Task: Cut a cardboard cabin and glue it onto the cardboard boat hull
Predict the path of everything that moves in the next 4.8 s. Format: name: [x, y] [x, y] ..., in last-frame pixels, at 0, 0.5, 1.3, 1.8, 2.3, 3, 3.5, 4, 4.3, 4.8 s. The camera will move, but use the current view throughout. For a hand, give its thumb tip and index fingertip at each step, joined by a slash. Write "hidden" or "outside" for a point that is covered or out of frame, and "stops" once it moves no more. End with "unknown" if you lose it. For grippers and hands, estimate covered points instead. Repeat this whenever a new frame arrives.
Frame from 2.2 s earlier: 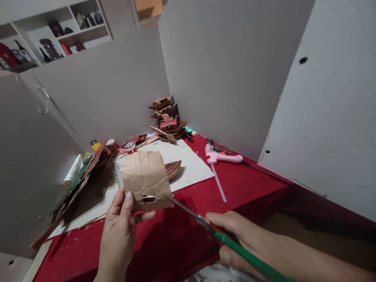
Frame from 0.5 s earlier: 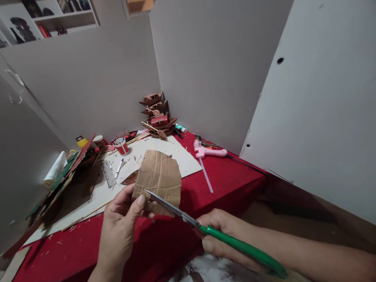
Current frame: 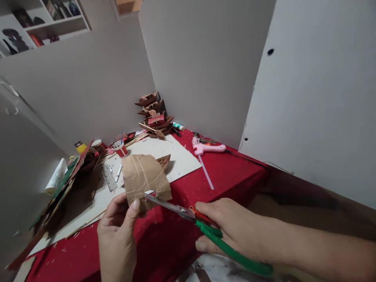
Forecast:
brown cardboard piece with window hole: [145, 181] [139, 180] [147, 184] [128, 178] [139, 181] [148, 174] [141, 166] [135, 168] [133, 169] [125, 169]
scissors with green and orange handles: [196, 218] [193, 209] [196, 203] [194, 200] [195, 205] [194, 199] [180, 185] [174, 185] [175, 182] [168, 182]
left hand: [138, 200]/[132, 193] [136, 203]/[128, 198] [145, 199]/[141, 200] [133, 201]/[127, 205] [140, 204]/[135, 203] [144, 188]/[135, 189] [138, 177]/[136, 177] unknown
right hand: [195, 245]/[210, 231] [193, 238]/[207, 216] [197, 219]/[207, 203] [195, 223]/[208, 202] [198, 229]/[208, 206] [193, 217]/[207, 204] [178, 199]/[191, 188] [172, 198]/[184, 188] [173, 196]/[184, 184] [168, 197]/[179, 186]

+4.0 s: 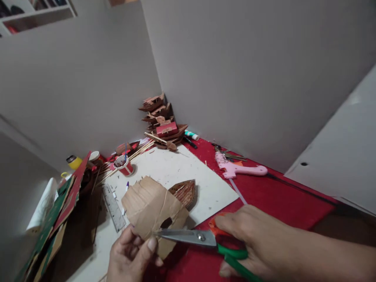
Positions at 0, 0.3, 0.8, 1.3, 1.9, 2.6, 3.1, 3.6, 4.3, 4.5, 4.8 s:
brown cardboard piece with window hole: [155, 217] [150, 216] [140, 220] [131, 223] [114, 207] [132, 206] [139, 208] [146, 213] [152, 214] [154, 217] [155, 217]
scissors with green and orange handles: [216, 240] [213, 233] [206, 236] [208, 232] [187, 222] [183, 222] [189, 227] [195, 235] [205, 229] [209, 231] [211, 228]
right hand: [221, 272]/[231, 247] [219, 266]/[229, 237] [215, 273]/[226, 246] [197, 281]/[203, 251] [192, 248]/[198, 230] [187, 244]/[200, 226] [196, 262]/[204, 228] [202, 255]/[211, 238] [212, 255]/[221, 229] [218, 261]/[225, 233] [221, 256]/[228, 229]

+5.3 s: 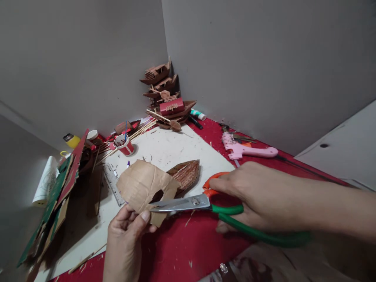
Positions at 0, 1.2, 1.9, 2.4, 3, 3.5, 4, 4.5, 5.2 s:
brown cardboard piece with window hole: [147, 189] [142, 189] [139, 189] [127, 192] [133, 190] [121, 209] [116, 197] [143, 201] [147, 201]
scissors with green and orange handles: [210, 203] [206, 210] [212, 216] [193, 213] [166, 208] [163, 228] [210, 173] [214, 157] [182, 185]
left hand: [150, 210]/[145, 199] [149, 208]/[140, 196] [146, 216]/[138, 200] [128, 213]/[124, 202] [149, 218]/[143, 211] [158, 236]/[146, 228] [123, 208]/[122, 191] [134, 207]/[136, 190] [133, 206]/[141, 192]
right hand: [216, 223]/[227, 204] [210, 231]/[221, 213] [215, 244]/[226, 226] unknown

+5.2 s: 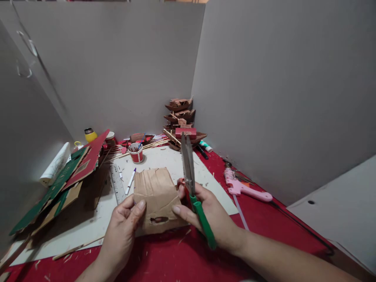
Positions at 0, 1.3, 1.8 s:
brown cardboard piece with window hole: [157, 200] [168, 202] [163, 216]
scissors with green and orange handles: [192, 194] [200, 175] [193, 196]
left hand: [146, 200]/[152, 192] [155, 206]/[158, 198] [153, 205]/[157, 198]
right hand: [174, 205]/[181, 199] [181, 190]/[186, 186] [174, 208]/[181, 201]

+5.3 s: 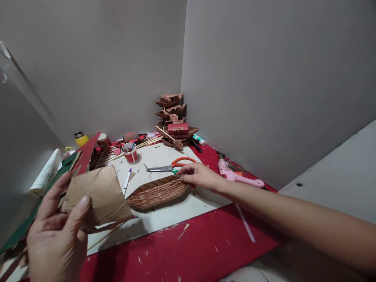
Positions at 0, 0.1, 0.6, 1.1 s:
brown cardboard piece with window hole: hidden [105, 200] [164, 224] [169, 223]
right hand: [180, 178]/[176, 179] [179, 177]/[177, 180] [175, 246]/[164, 188] [175, 252]/[162, 208]

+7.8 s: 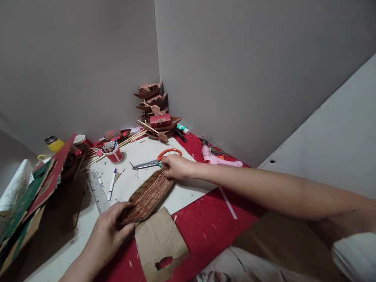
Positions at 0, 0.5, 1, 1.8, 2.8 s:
ribbed cardboard boat hull: [147, 197] [138, 187] [131, 213] [154, 225] [147, 152]
left hand: [133, 221]/[135, 209] [114, 207]/[116, 180] [116, 177]/[128, 169] [142, 175]/[147, 175] [134, 134]/[122, 129]
right hand: [168, 175]/[165, 173] [162, 161]/[158, 162] [160, 160]/[153, 160] [155, 177]/[154, 178] [157, 188]/[149, 150]

